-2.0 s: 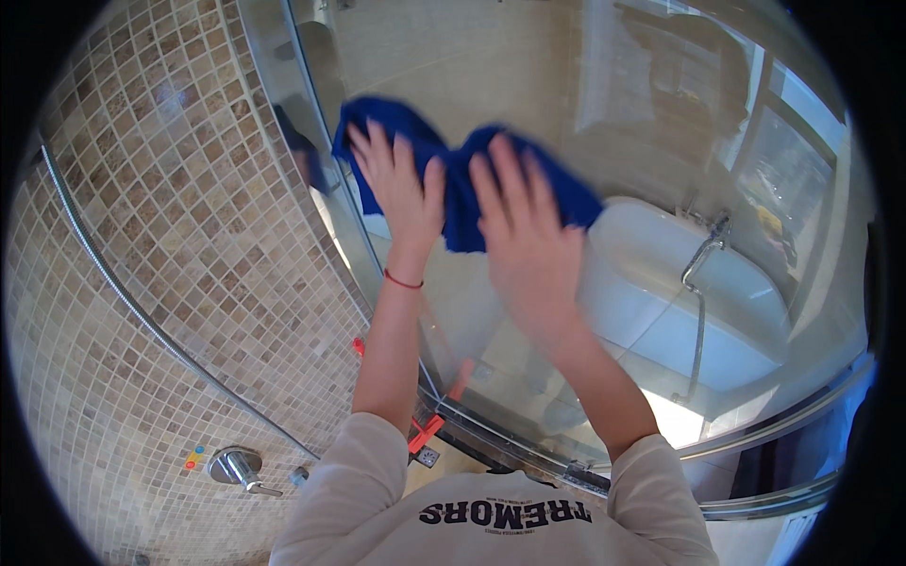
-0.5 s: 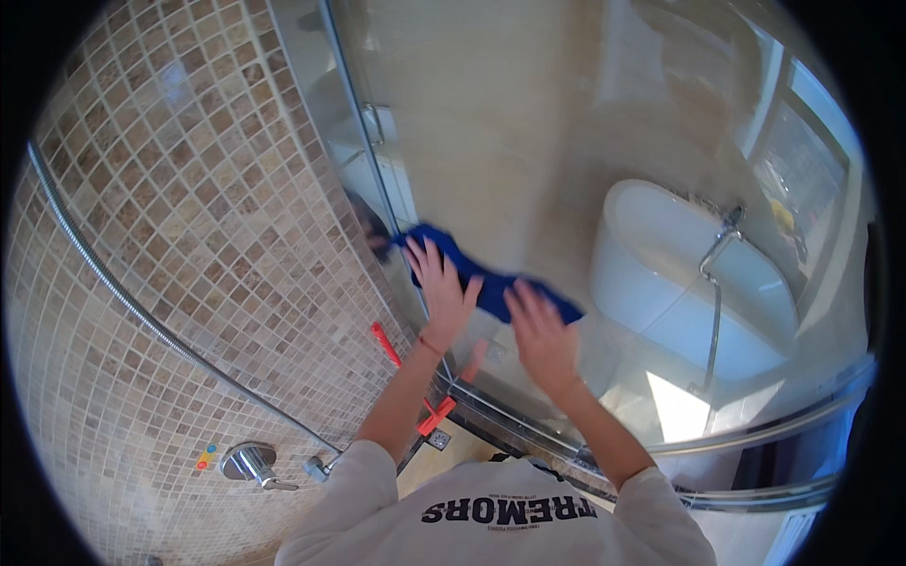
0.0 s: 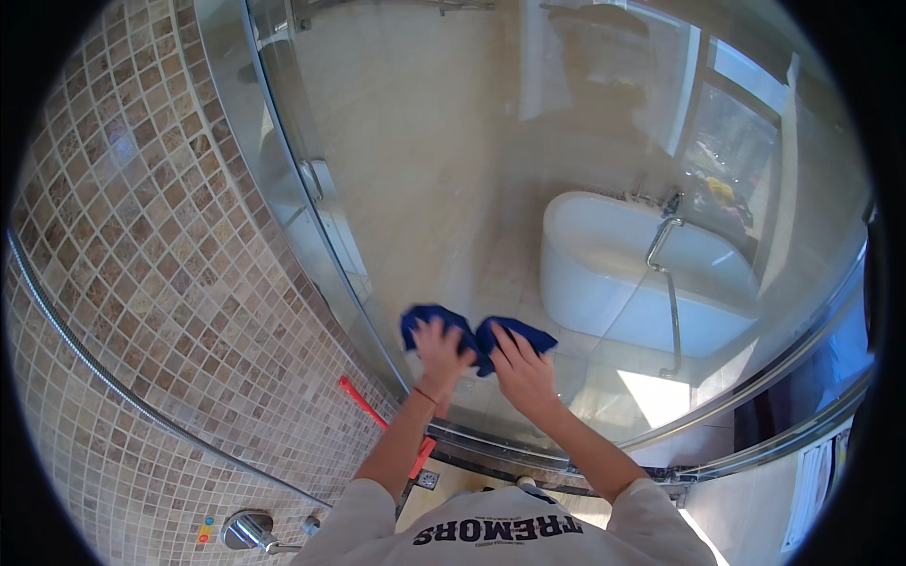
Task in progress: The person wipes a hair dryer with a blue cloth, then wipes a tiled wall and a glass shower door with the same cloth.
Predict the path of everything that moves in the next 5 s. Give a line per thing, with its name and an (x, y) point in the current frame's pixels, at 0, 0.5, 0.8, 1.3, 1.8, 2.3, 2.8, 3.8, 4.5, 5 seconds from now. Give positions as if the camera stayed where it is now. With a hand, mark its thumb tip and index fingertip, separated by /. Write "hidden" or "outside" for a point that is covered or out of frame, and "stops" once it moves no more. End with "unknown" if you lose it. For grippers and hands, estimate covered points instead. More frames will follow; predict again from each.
blue cloth: (478, 342) (509, 112) (758, 167) (745, 287) (711, 348) (603, 424) (615, 400) (567, 409) (569, 419) (628, 413)
left hand: (469, 347)/(456, 320) (475, 86)/(416, 28) (750, 146)/(744, 69) (760, 323)/(787, 289) (706, 364)/(713, 333) (589, 430)/(600, 414) (605, 404)/(610, 388) (553, 417)/(550, 406) (554, 423)/(562, 411) (624, 418)/(649, 405)
right hand: (504, 361)/(492, 342) (546, 157)/(559, 85) (772, 195)/(795, 155) (749, 338)/(777, 319) (720, 365)/(750, 349) (611, 445)/(622, 433) (616, 411)/(624, 403) (584, 429)/(584, 415) (595, 445)/(600, 426) (627, 432)/(637, 414)

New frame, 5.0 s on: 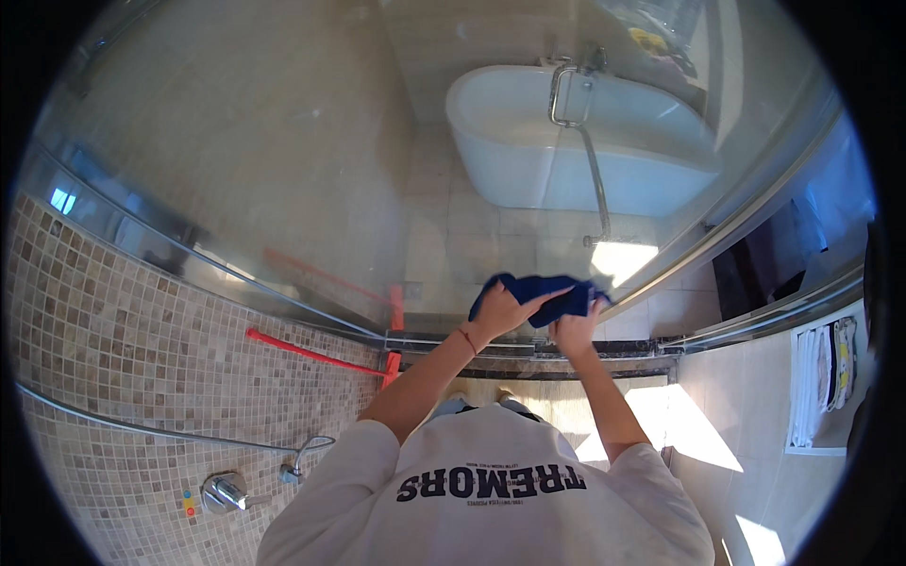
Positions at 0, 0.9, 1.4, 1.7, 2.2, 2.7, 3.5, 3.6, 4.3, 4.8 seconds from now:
blue cloth: (541, 294) (497, 306) (366, 248) (407, 300) (310, 275) (197, 251) (334, 301) (318, 286) (371, 284) (425, 313)
left hand: (532, 302)/(558, 283) (489, 322)/(484, 307) (374, 241)/(312, 226) (409, 313)/(393, 296) (316, 270)/(282, 264) (195, 252)/(169, 253) (342, 311)/(322, 301) (324, 291)/(304, 281) (365, 287)/(349, 276) (415, 327)/(408, 319)
right hand: (553, 314)/(559, 293) (517, 322)/(510, 301) (408, 263)/(382, 237) (429, 315)/(408, 300) (330, 290)/(305, 272) (237, 262)/(208, 238) (357, 317)/(339, 300) (345, 305)/(327, 283) (411, 308)/(400, 286) (459, 333)/(446, 315)

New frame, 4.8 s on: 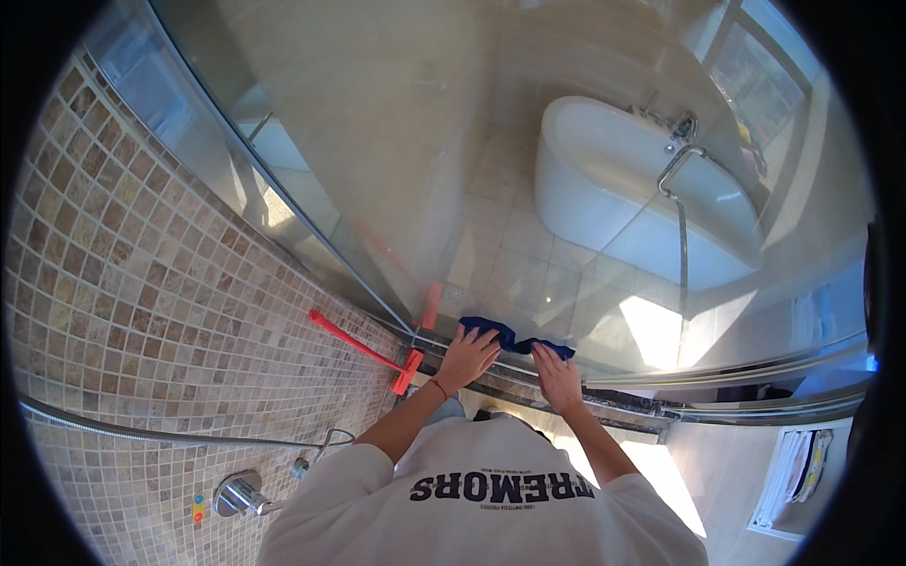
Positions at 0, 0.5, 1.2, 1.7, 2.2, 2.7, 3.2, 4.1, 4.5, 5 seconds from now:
blue cloth: (514, 342) (556, 333) (486, 223) (314, 182) (309, 223) (257, 157) (384, 307) (361, 209) (641, 158) (630, 344)
left hand: (500, 354)/(495, 344) (538, 340)/(547, 328) (494, 228)/(463, 178) (310, 175)/(260, 154) (309, 222)/(266, 211) (259, 171)/(221, 156) (391, 316)/(370, 304) (384, 204)/(310, 175) (642, 172)/(589, 70) (610, 348)/(641, 337)
right hand: (540, 371)/(536, 351) (559, 344)/(569, 334) (499, 253)/(514, 218) (362, 205)/(341, 156) (337, 254)/(319, 227) (289, 203)/(273, 173) (406, 320)/(393, 305) (402, 242)/(377, 206) (640, 218)/(721, 151) (638, 353)/(681, 344)

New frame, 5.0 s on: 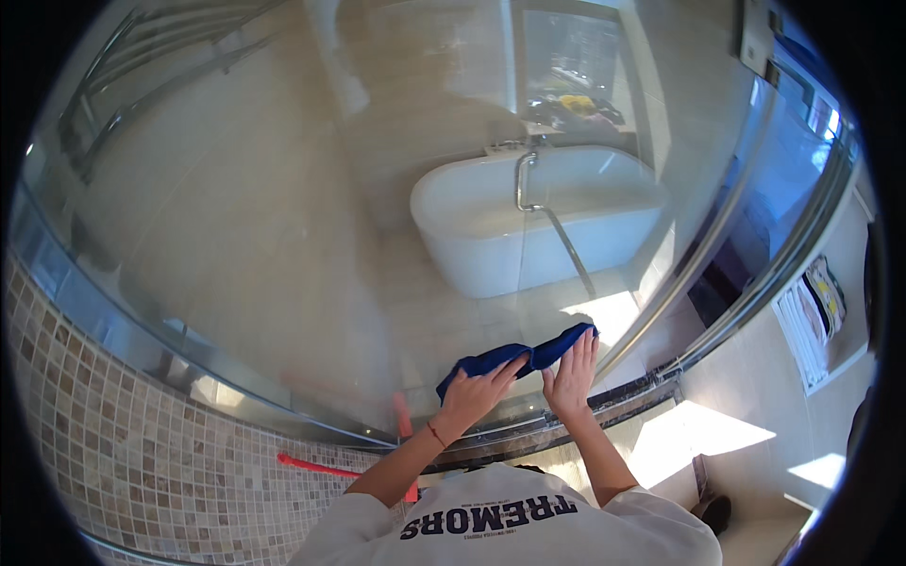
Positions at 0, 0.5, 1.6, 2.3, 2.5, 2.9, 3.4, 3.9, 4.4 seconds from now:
blue cloth: (527, 358) (586, 318) (244, 424) (165, 460) (166, 461) (154, 459) (171, 457) (94, 453) (249, 498)
left hand: (511, 371)/(526, 348) (576, 334)/(606, 309) (262, 432)/(221, 430) (165, 444)/(126, 441) (165, 447)/(125, 443) (157, 451)/(113, 448) (178, 458)/(153, 461) (108, 468)/(77, 468) (261, 508)/(238, 503)
right hand: (544, 359)/(574, 328) (609, 317)/(638, 296) (256, 411)/(240, 373) (170, 426)/(173, 409) (187, 428)/(186, 418) (186, 403)/(175, 390) (181, 446)/(161, 418) (103, 446)/(76, 419) (254, 494)/(236, 484)

